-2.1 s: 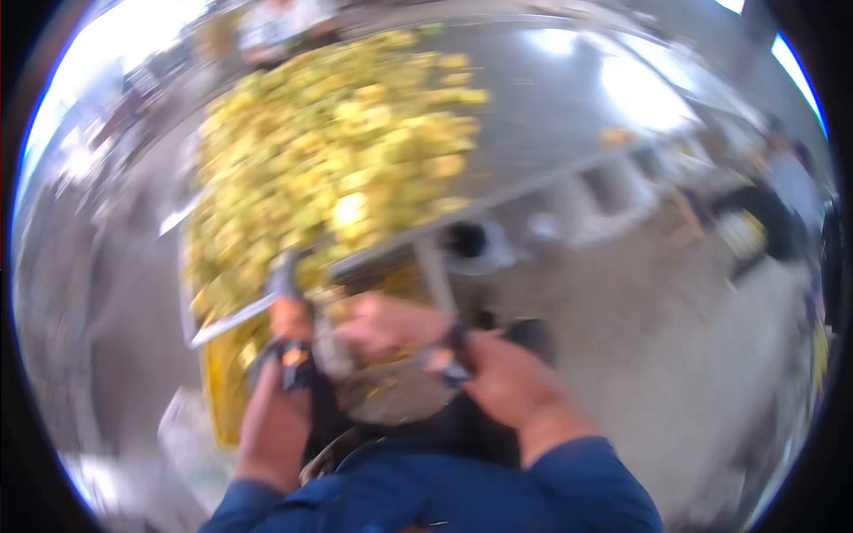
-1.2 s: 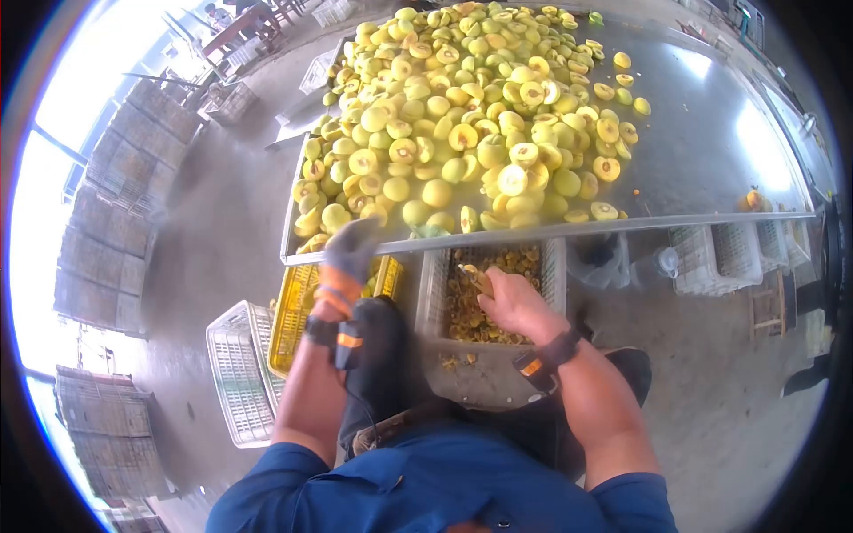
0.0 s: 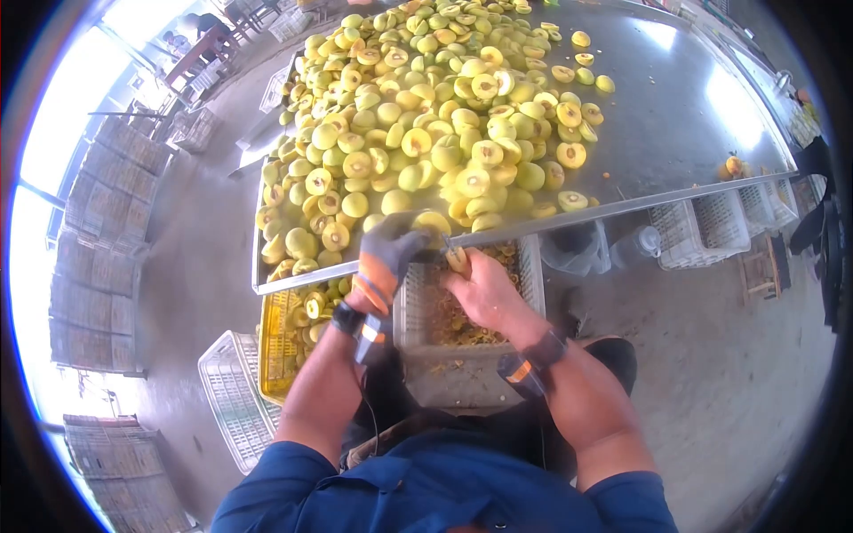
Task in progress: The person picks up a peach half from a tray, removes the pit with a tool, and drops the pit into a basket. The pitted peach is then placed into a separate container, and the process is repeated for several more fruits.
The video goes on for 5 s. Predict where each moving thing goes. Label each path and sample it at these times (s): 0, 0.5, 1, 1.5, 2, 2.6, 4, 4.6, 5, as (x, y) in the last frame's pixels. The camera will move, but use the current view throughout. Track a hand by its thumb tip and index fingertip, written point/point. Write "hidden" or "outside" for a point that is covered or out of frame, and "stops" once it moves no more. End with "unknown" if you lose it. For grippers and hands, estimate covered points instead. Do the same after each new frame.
pitting tool with wooden handle: (454, 256) (453, 256) (450, 256) (447, 267) (439, 277) (433, 285) (434, 272) (428, 284) (426, 273)
yellow peach half: (431, 228) (439, 238) (432, 239) (428, 249) (427, 250) (417, 249) (289, 331) hidden hidden
yellow peach half: hidden hidden hidden hidden hidden hidden hidden (338, 231) (359, 224)
left hand: (424, 232)/(425, 220) (443, 248)/(429, 243) (418, 232)/(422, 223) (401, 220)/(427, 222) (408, 224)/(418, 223) (410, 233)/(408, 219) (271, 315)/(281, 314) (342, 240)/(331, 221) (367, 232)/(354, 210)
right hand: (446, 276)/(452, 264) (447, 277)/(450, 264) (454, 271)/(453, 271) (452, 289)/(455, 273) (444, 296)/(443, 279) (431, 321)/(428, 318) (429, 294)/(429, 296) (419, 304)/(426, 302) (420, 292)/(428, 281)

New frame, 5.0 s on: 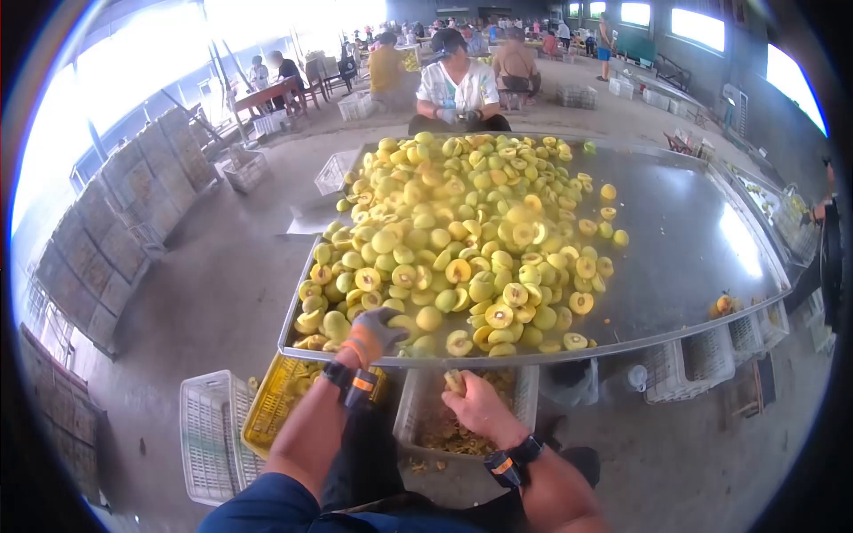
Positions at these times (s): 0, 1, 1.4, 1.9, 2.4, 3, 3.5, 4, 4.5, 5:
pitting tool with wooden handle: (453, 380) (469, 367) (464, 366) (466, 361) (450, 366) (448, 387) (446, 409) (441, 429) (463, 423) (461, 424)
yellow peach half: (401, 328) (457, 346) (454, 349) (457, 346) (450, 359) (453, 370) (452, 389) (439, 380) (330, 360) (289, 390)
left hand: (408, 336)/(399, 315) (457, 354)/(451, 337) (458, 356)/(448, 339) (457, 352)/(453, 339) (441, 343)/(440, 342) (450, 352)/(454, 351) (448, 368)/(454, 373) (436, 359)/(440, 359) (327, 361)/(332, 344) (297, 399)/(291, 384)
right hand: (446, 393)/(451, 386) (465, 381)/(471, 368) (456, 378)/(457, 370) (461, 377)/(465, 369) (443, 388)/(446, 382) (434, 407)/(438, 412) (435, 428)/(434, 429) (429, 444)/(435, 449) (452, 433)/(457, 440) (453, 437)/(458, 441)

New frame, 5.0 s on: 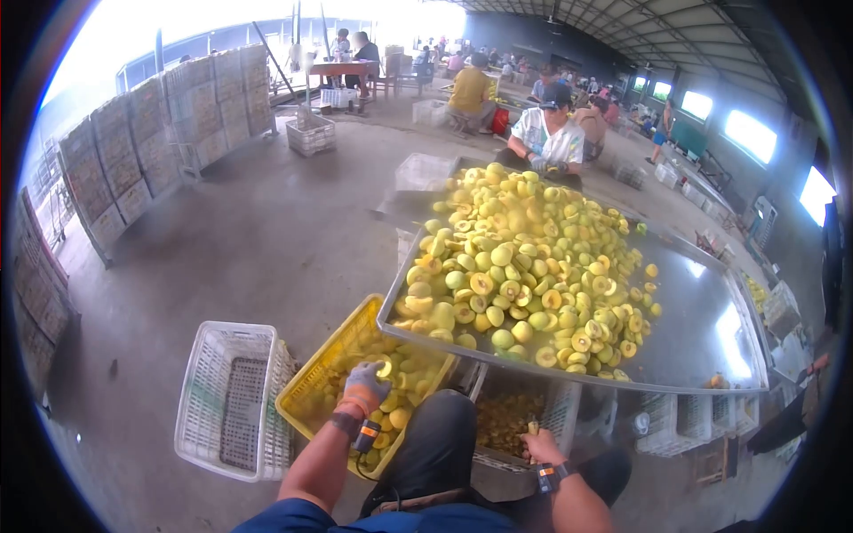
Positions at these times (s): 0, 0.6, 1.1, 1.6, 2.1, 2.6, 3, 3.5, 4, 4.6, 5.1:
pitting tool with wooden handle: (532, 425) (542, 420) (546, 407) (558, 424) (545, 438) (554, 450) (554, 449) (544, 447) (550, 435) (555, 415) (543, 414)
yellow peach half: hidden (479, 282) (486, 289) (512, 339) (533, 417) (537, 422) (542, 423) (541, 426) (545, 407) (555, 395) (544, 397)
left hand: (390, 378)/(385, 362) (489, 298)/(482, 285) (491, 294)/(483, 278) (516, 340)/(512, 325) (535, 423)/(533, 405) (538, 427)/(541, 405) (540, 432)/(542, 408) (534, 430)/(543, 412) (538, 400)/(549, 385) (554, 388)/(559, 378) (541, 392)/(553, 379)
right hand: (523, 436)/(525, 440) (536, 429)/(538, 433) (538, 415)/(539, 419) (547, 431)/(547, 433) (537, 452)/(545, 446) (543, 463)/(550, 452) (546, 464)/(554, 456) (533, 461)/(534, 453) (537, 447)/(535, 452) (542, 425)/(545, 432) (530, 423)/(526, 432)

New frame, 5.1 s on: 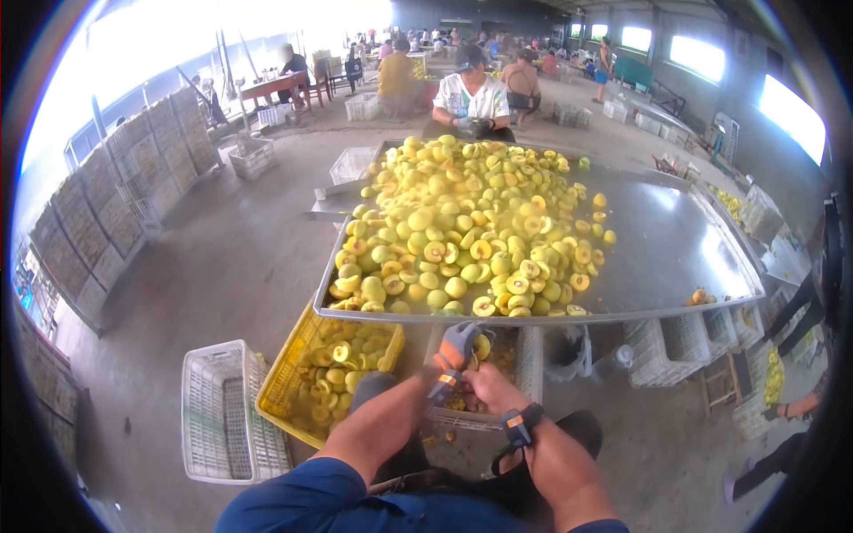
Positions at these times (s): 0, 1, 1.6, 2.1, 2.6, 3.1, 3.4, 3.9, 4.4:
pitting tool with wooden handle: (473, 362) (516, 379) (488, 325) (491, 311) (502, 322) (507, 267) (482, 288) (458, 318) (466, 329)
yellow peach half: hidden hidden hidden hidden (434, 270) (475, 267) (468, 280) (452, 306) (457, 320)
left hand: (477, 342)/(485, 326) (345, 334)/(342, 329) (431, 282)/(440, 268) (429, 289)/(439, 282) (433, 280)/(438, 264) (467, 268)/(471, 258) (466, 290)/(467, 269) (437, 294)/(446, 292) (450, 316)/(444, 302)
right hand: (462, 374)/(460, 384) (502, 389)/(510, 395) (476, 337)/(480, 342) (480, 323)/(484, 327) (491, 334)/(494, 339) (496, 276)/(495, 283) (471, 294)/(471, 299) (450, 327)/(457, 320) (459, 338)/(466, 335)

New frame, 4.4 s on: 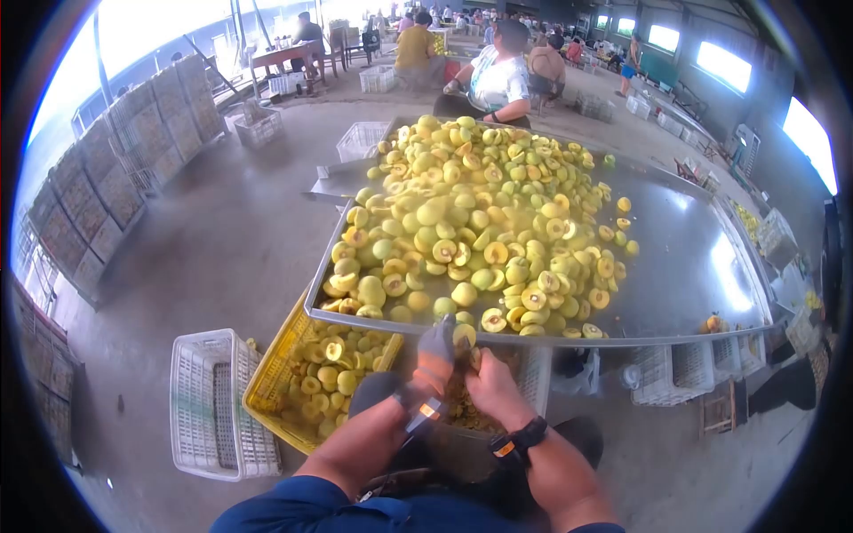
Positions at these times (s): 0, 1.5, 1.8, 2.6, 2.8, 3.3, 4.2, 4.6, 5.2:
pitting tool with wooden handle: (473, 356) (478, 370) (472, 369) (462, 368) (462, 368) (500, 335) (489, 367) (486, 369) (480, 373)
yellow peach half: (464, 337) (424, 329) (334, 346) hidden hidden hidden hidden hidden hidden
yellow peach half: hidden hidden hidden (350, 281) (354, 289) (474, 339) (478, 356) stops
left hand: (456, 332)/(450, 316) (418, 314)/(422, 306) (328, 332)/(327, 331) (357, 287)/(347, 268) (360, 288)/(352, 271) (468, 363)/(479, 330) (475, 346)/(478, 330) (475, 343)/(476, 334) (474, 345)/(475, 340)
right hand: (464, 366)/(473, 361) (469, 380)/(473, 386) (462, 384)/(469, 388) (454, 381)/(461, 380) (454, 381)/(461, 380) (497, 341)/(484, 356) (483, 379)/(489, 377) (480, 382)/(486, 377) (476, 385)/(480, 381)

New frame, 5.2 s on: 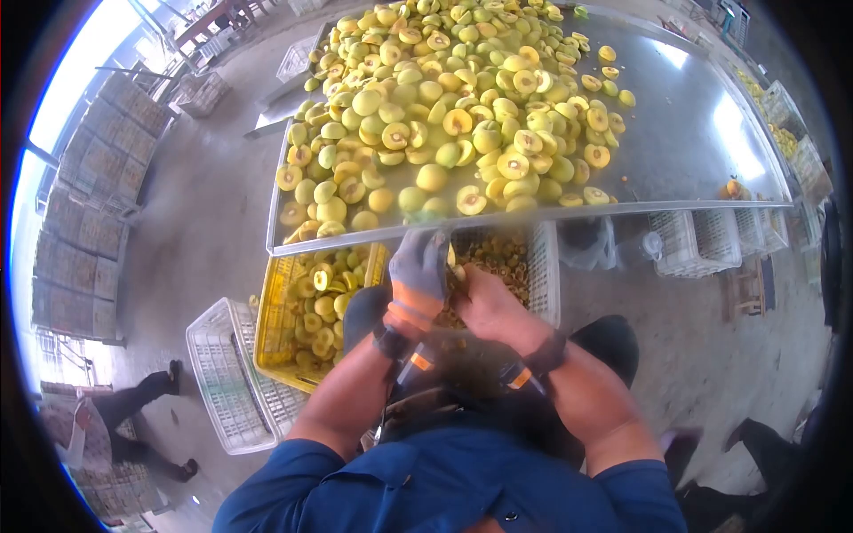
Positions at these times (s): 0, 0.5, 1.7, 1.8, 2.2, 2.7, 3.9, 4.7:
pitting tool with wooden handle: (457, 272) (452, 270) (458, 278) (459, 278) (450, 282) (452, 289) (437, 296) (475, 279)
yellow peach half: (449, 256) (446, 260) hidden hidden (442, 262) (451, 267) (433, 246) hidden
left hand: (437, 240)/(440, 232) (437, 239)/(436, 231) (448, 248)/(446, 240) (449, 249)/(447, 243) (430, 240)/(432, 236) (439, 240)/(442, 239) (413, 229)/(416, 222) (307, 257)/(290, 241)
right hand: (454, 289)/(460, 281) (455, 287)/(464, 280) (453, 298)/(458, 290) (452, 304)/(454, 293) (444, 304)/(445, 297) (440, 308)/(445, 315) (430, 317)/(439, 328) (465, 294)/(474, 303)

